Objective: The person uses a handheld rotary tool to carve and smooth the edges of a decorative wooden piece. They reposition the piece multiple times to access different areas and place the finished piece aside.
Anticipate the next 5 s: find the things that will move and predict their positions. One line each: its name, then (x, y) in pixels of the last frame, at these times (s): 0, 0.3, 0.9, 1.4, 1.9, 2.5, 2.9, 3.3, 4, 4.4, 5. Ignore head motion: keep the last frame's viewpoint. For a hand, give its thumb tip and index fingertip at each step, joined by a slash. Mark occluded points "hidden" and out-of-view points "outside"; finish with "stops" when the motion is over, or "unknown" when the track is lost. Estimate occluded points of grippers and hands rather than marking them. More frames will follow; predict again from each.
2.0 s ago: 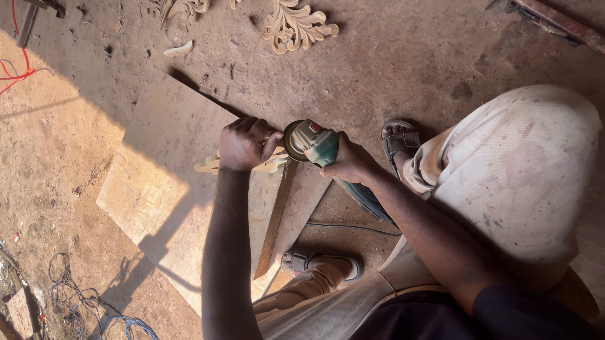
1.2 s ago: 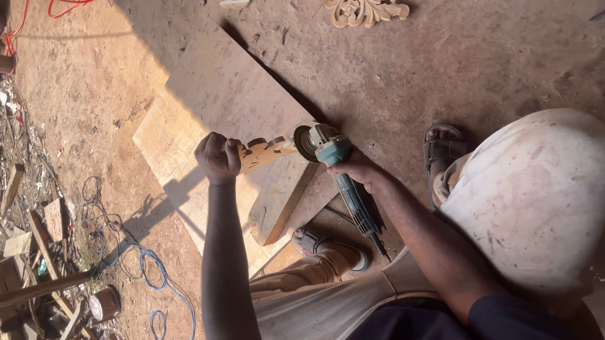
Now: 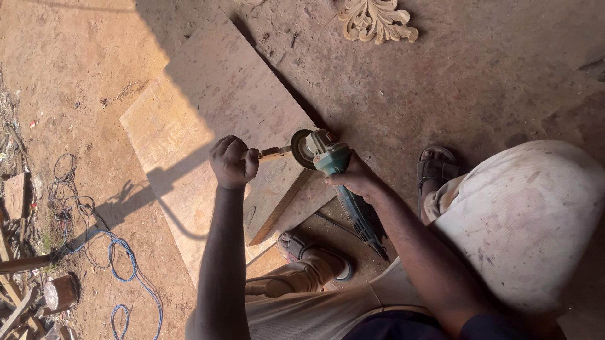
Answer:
teal angle grinder: (341, 181) (350, 175) (340, 173) (328, 175) (327, 175) (322, 174) (332, 171) (345, 161) (342, 163) (333, 169) (320, 175)
carved wooden leaf ornament: (268, 153) (256, 168) (249, 159) (253, 139) (252, 135) (249, 134) (257, 139) (274, 159) (256, 139) (190, 90) (237, 87)
left hand: (251, 146)/(239, 156) (222, 174)/(216, 175) (230, 185)/(225, 190) (244, 181)/(239, 179) (244, 181)/(238, 177) (243, 183)/(239, 176) (251, 183)/(249, 177) (282, 203)/(272, 194) (269, 187)/(265, 188) (216, 163)/(195, 167) (251, 170)/(233, 168)
right hand: (329, 184)/(327, 163) (338, 173)/(341, 151) (328, 171)/(330, 150) (315, 180)/(322, 148) (314, 177)/(317, 154) (312, 177)/(315, 158) (320, 172)/(323, 158) (332, 159)/(339, 141) (332, 162)/(336, 151) (322, 171)/(322, 153) (312, 179)/(310, 158)

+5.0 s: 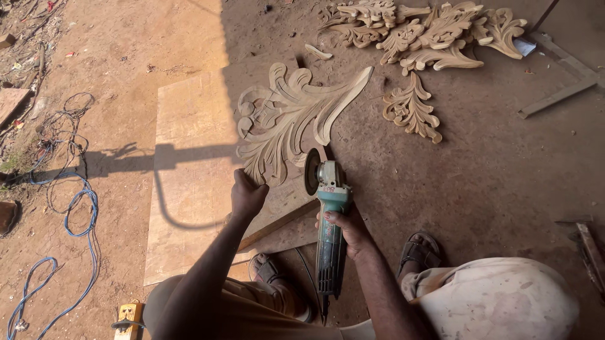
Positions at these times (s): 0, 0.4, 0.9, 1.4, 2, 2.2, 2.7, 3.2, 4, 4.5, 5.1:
teal angle grinder: (331, 217) (338, 219) (333, 223) (334, 225) (335, 224) (335, 223) (344, 216) (371, 214) (360, 212) (350, 214) (346, 219)
carved wooden leaf ornament: (290, 118) (288, 111) (293, 116) (302, 133) (307, 134) (284, 118) (276, 179) (293, 202) (289, 164) (280, 170) (294, 166)
left hand: (264, 187)/(248, 178) (256, 180)/(239, 166) (238, 164)/(224, 150) (229, 158)/(224, 152) (240, 158)/(232, 156) (246, 168)/(235, 164) (271, 214)/(256, 213) (292, 199)/(278, 192) (277, 137)/(266, 129) (272, 143)/(258, 143) (287, 149)/(284, 149)
right hand: (327, 216)/(327, 200) (334, 218)/(330, 204) (330, 222)/(323, 211) (329, 225)/(324, 214) (331, 223)/(326, 214) (331, 221)/(329, 211) (342, 210)/(340, 206) (370, 201)/(372, 200) (356, 205)/(358, 202) (344, 206)/(349, 199) (336, 212)/(353, 202)

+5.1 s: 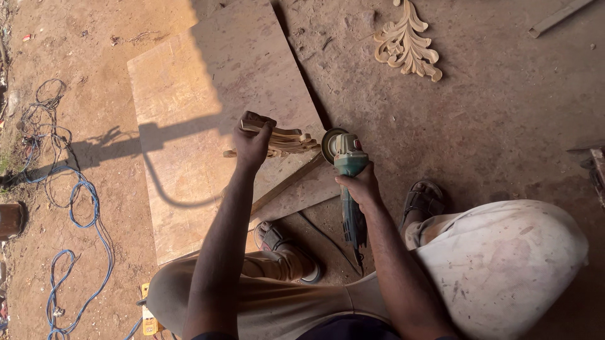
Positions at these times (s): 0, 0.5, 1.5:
carved wooden leaf ornament: (282, 141) (294, 138) (298, 134)
left hand: (271, 124)/(268, 124) (314, 132)/(310, 129) (347, 117)/(337, 116)

